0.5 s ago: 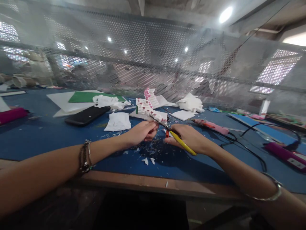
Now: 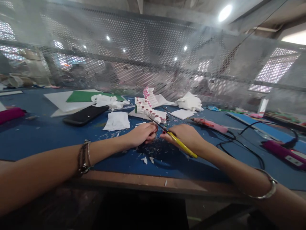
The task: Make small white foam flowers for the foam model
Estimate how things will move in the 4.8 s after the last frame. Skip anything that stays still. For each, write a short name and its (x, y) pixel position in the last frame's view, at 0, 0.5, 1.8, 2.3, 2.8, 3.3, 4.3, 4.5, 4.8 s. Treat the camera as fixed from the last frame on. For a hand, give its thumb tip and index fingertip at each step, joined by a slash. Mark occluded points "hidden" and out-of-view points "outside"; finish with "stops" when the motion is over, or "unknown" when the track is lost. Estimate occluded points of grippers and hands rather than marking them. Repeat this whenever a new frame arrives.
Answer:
yellow-handled scissors: (173, 136) (171, 137) (179, 131) (185, 131) (189, 142) (189, 142) hidden hidden hidden
small white foam flower piece: hidden hidden (143, 131) (143, 130) (154, 126) (158, 124) (157, 125) stops
left hand: (156, 127)/(154, 133) (156, 127)/(152, 136) (137, 116)/(140, 115) (145, 133)/(146, 134) (154, 125)/(160, 119) (153, 127)/(158, 120) (157, 125)/(157, 133) (159, 124)/(159, 135) (163, 129)/(159, 137)
right hand: (158, 135)/(171, 140) (156, 141)/(170, 139) (178, 130)/(187, 137) (183, 128)/(193, 135) (168, 128)/(167, 117) (161, 128)/(157, 124) (158, 128)/(155, 126) (158, 128)/(159, 127) (158, 129)/(161, 128)

